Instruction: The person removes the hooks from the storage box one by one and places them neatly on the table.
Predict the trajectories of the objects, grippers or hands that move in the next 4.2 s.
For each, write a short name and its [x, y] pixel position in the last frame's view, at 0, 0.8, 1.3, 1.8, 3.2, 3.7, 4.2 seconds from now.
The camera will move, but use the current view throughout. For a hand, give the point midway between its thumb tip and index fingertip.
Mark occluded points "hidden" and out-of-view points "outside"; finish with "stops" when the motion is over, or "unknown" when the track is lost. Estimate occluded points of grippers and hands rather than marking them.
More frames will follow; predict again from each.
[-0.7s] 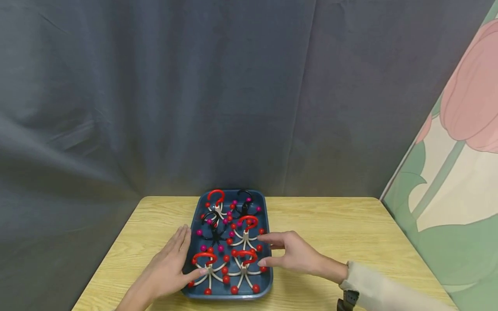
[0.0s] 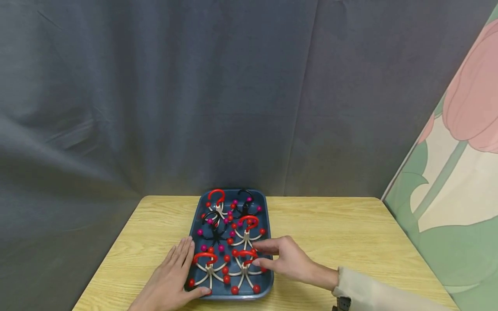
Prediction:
white multi-prong hook with red top and tips: [244, 270] [245, 270] [244, 270] [243, 268] [267, 224] [284, 202] [288, 197]
right hand: [257, 255] [255, 257] [255, 257] [255, 255] [285, 206] [301, 184] [303, 179]

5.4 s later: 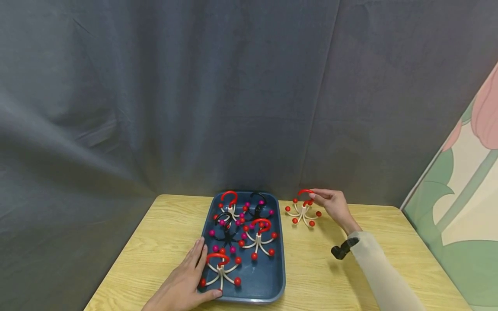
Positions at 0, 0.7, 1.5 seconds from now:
right hand: [316, 193] [315, 195] [289, 192]

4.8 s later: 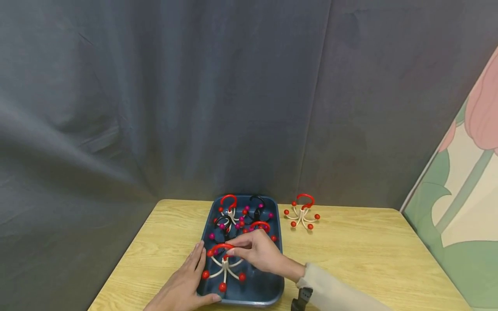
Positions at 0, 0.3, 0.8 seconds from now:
white multi-prong hook with red top and tips: [225, 263] [228, 255] [242, 240]
right hand: [231, 251] [235, 242] [252, 225]

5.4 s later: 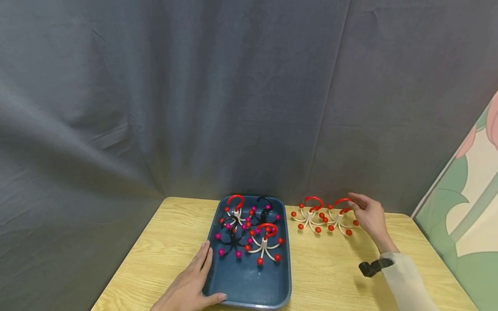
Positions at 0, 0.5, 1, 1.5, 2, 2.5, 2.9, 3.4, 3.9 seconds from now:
right hand: [355, 198] [329, 198] [298, 215] [279, 227] [275, 231] [274, 233] [274, 234] [273, 232] [274, 229]

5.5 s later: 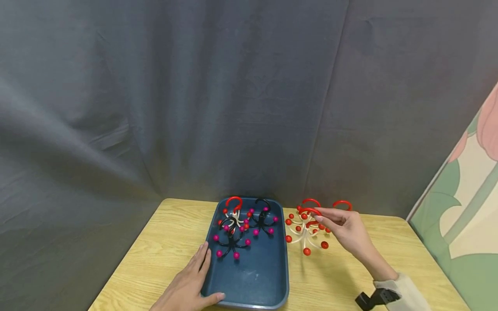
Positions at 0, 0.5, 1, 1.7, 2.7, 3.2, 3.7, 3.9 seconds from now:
right hand: [320, 215] [325, 219] [322, 219] [322, 220] [322, 221] [319, 215] [299, 208] [285, 208]

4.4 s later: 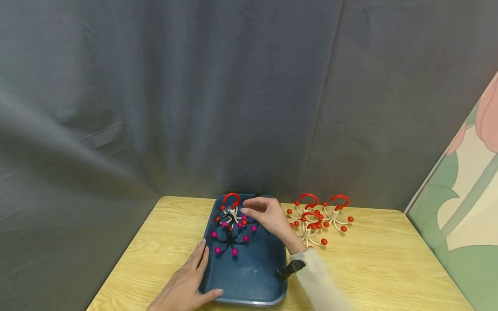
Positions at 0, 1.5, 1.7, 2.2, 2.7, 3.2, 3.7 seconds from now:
black multi-prong hook with pink tips: [229, 237] [229, 236] [229, 237] [229, 236] [229, 233] [230, 228] [245, 227]
right hand: [248, 208] [233, 219] [234, 219] [236, 221] [236, 220] [238, 214] [257, 212]

